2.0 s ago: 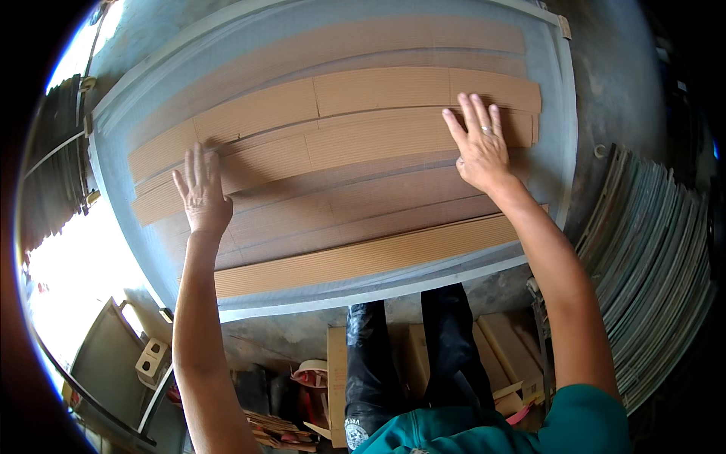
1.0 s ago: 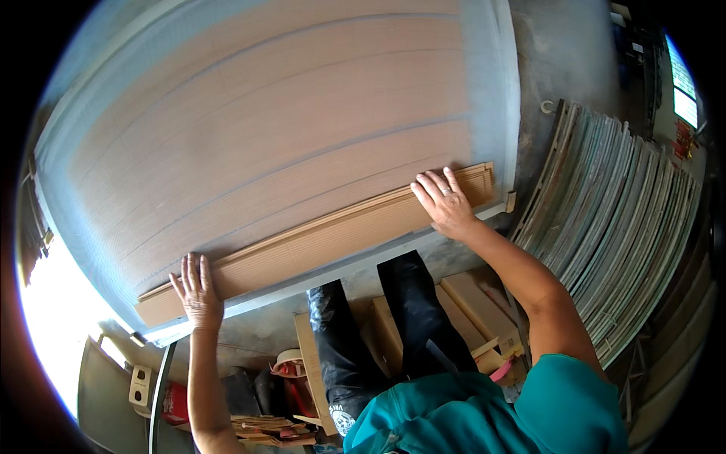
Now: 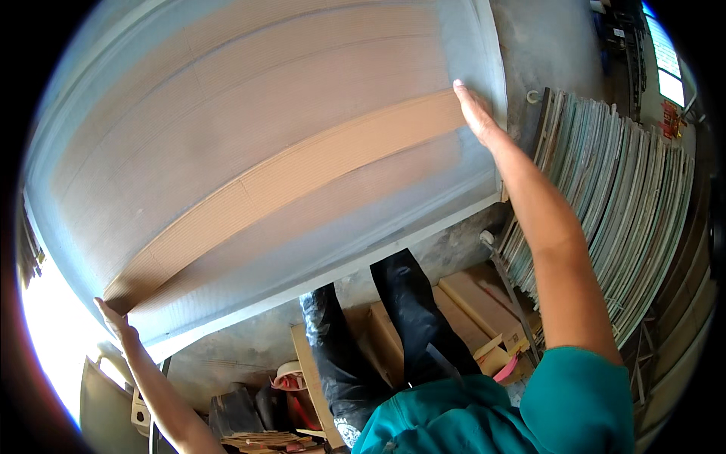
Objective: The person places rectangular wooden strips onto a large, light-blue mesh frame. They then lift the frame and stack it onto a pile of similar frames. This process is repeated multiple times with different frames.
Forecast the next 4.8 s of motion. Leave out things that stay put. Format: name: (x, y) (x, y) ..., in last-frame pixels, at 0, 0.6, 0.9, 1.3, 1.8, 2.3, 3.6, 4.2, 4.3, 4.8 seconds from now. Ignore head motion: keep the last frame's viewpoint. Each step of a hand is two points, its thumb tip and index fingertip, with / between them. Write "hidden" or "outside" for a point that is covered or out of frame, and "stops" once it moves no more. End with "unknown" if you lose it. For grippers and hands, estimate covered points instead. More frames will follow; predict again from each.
bundle of brown wooden strips: (278, 179) (277, 180) (280, 180) (224, 55) (206, 35) stops
left hand: (95, 300)/(103, 300) (151, 291)/(126, 250) (151, 292)/(128, 248) (91, 186)/(76, 140) (185, 329)/(138, 313) (297, 384)/(283, 372) outside outside outside outside
right hand: (457, 83)/(457, 92) (413, 136)/(390, 104) (413, 133)/(393, 107) (387, 22)/outside (458, 223)/(456, 189) (457, 340)/(457, 328) (435, 334)/(434, 330) (463, 318)/(458, 317) (454, 316)/(452, 314) (439, 328)/(436, 327)

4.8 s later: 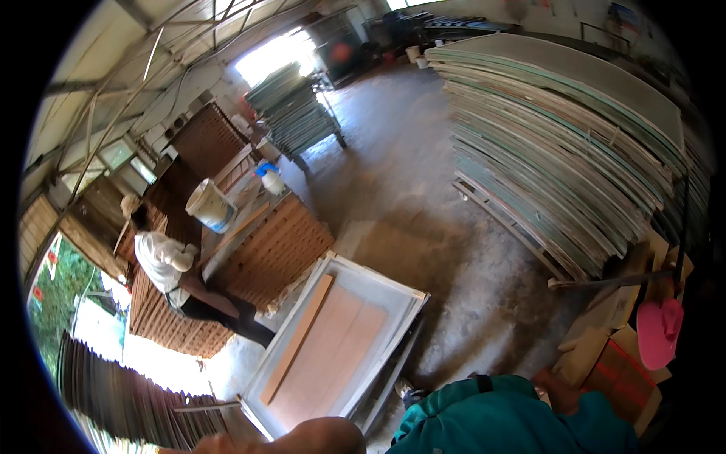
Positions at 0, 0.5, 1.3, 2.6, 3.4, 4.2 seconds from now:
light-blue mesh frame with wooden corners: (331, 352) (331, 352) (331, 352) (331, 352) (331, 352) (343, 336)
left hand: (389, 428)/(392, 410) (331, 426)/(315, 421) (349, 365)/(349, 361) (397, 385)/(396, 385) (391, 374)/(390, 373) (436, 411)/(434, 414)
right hand: (531, 386)/(532, 388) (517, 360)/(520, 363) (482, 325)/(485, 327) (468, 281)/(470, 280) (492, 297)/(494, 295) (426, 301)/(433, 290)

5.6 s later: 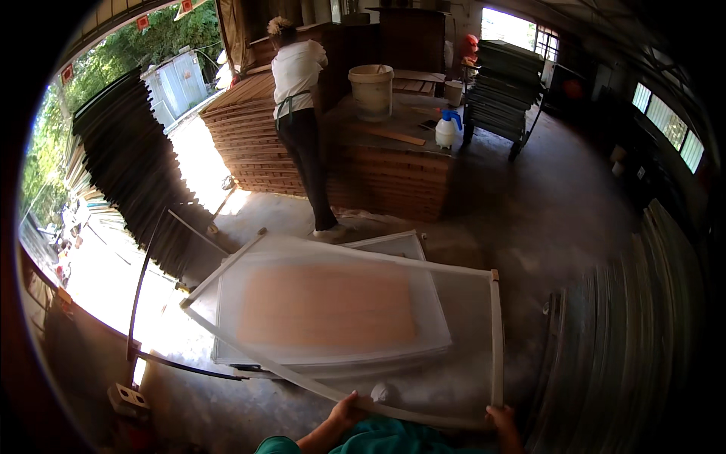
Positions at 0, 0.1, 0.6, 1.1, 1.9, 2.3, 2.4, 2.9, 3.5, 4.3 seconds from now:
light-blue mesh frame with wooden corners: (357, 323) (371, 324) (500, 276) (573, 214) hidden hidden hidden hidden (691, 319) hidden
left hand: (352, 391)/(362, 393) (371, 399)/(382, 402) (515, 406)/(511, 394) (584, 433)/(606, 378) (673, 276)/(671, 292) unknown
right hand: (486, 406)/(487, 407) (497, 425)/(499, 425) (505, 446)/(503, 449) (585, 379)/(578, 378) unknown

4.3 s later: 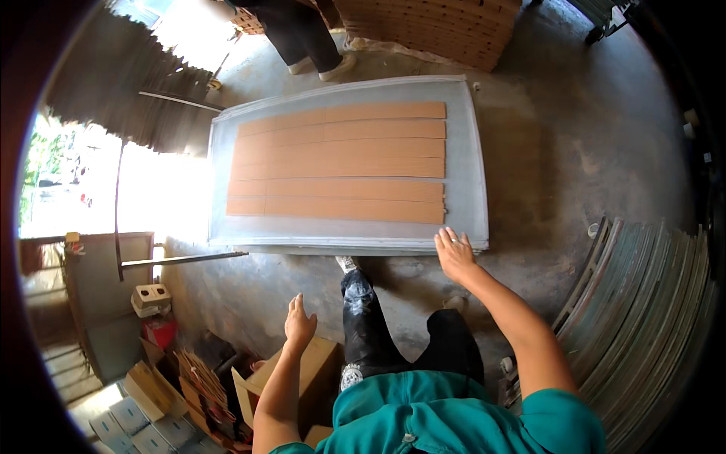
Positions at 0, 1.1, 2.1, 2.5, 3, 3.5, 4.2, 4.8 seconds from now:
bundle of brown wooden strips: (338, 162) (328, 171) (325, 150) (327, 119) (332, 175) (341, 176) (336, 136) (320, 94)
left hand: (312, 315)/(298, 295) (284, 193)/(294, 172) (279, 178)/(286, 156) (279, 147)/(283, 126) (267, 220)/(274, 202) (267, 230)/(275, 199) (216, 189)/(216, 202) (227, 278)/(235, 282)
right hand: (443, 254)/(438, 235) (390, 187)/(380, 169) (400, 171)/(392, 154) (406, 130)/(394, 113) (403, 213)/(396, 196) (402, 218)/(395, 195) (450, 140)/(459, 150) (465, 327)/(470, 334)

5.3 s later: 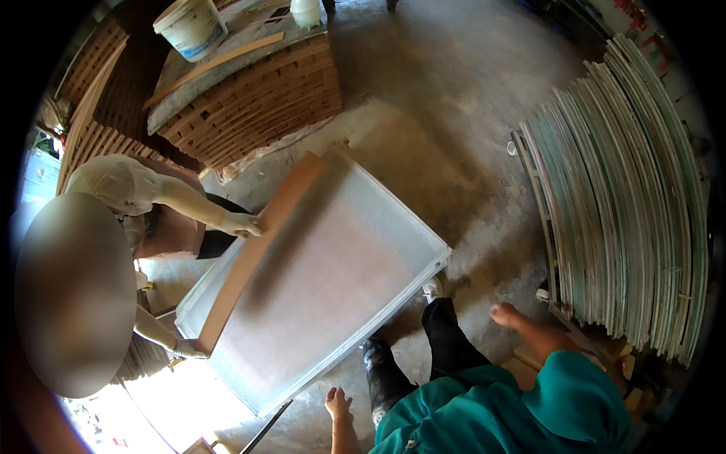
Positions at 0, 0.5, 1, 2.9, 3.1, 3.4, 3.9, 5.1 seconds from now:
light-blue mesh frame: (312, 278) (319, 268) (327, 273) hidden hidden hidden hidden hidden
left hand: (339, 391)/(335, 388) (399, 413)/(396, 412) (366, 395)/(368, 397) unknown
right hand: (489, 315)/(493, 317) (433, 238)/(443, 231) (439, 260)/(441, 254) (688, 264)/(676, 263) (696, 314)/(688, 311) unknown

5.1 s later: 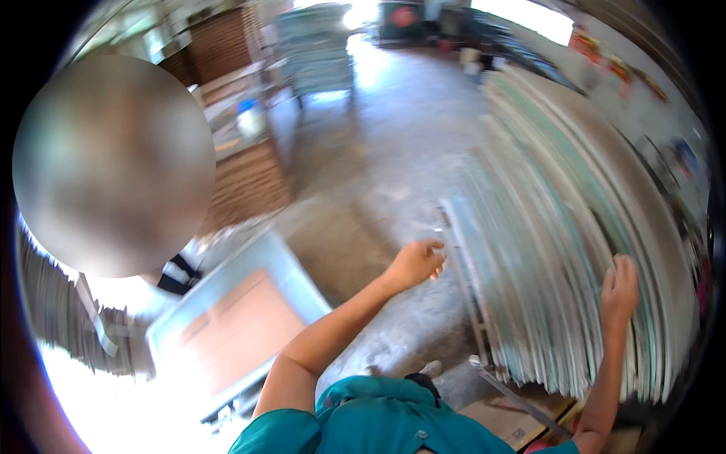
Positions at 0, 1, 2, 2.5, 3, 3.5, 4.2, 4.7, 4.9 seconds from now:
small bundle of brown wooden strips: (244, 352) (244, 352) (238, 338) stops
left hand: (443, 256)/(443, 251) (245, 403)/(233, 389) (225, 367)/(219, 353) (229, 371)/(225, 360) (229, 374)/(228, 363) (275, 420)/(269, 413) (278, 380)/(278, 381) (133, 326)/(149, 319) (112, 364)/(137, 372)
right hand: (616, 276)/(620, 263) (298, 345)/(287, 338) (283, 325)/(269, 316) (284, 321)/(277, 318) (287, 326)/(285, 324) (341, 361)/(340, 360) (399, 332)/(401, 333) (394, 327)/(395, 328) (402, 328)/(407, 326)

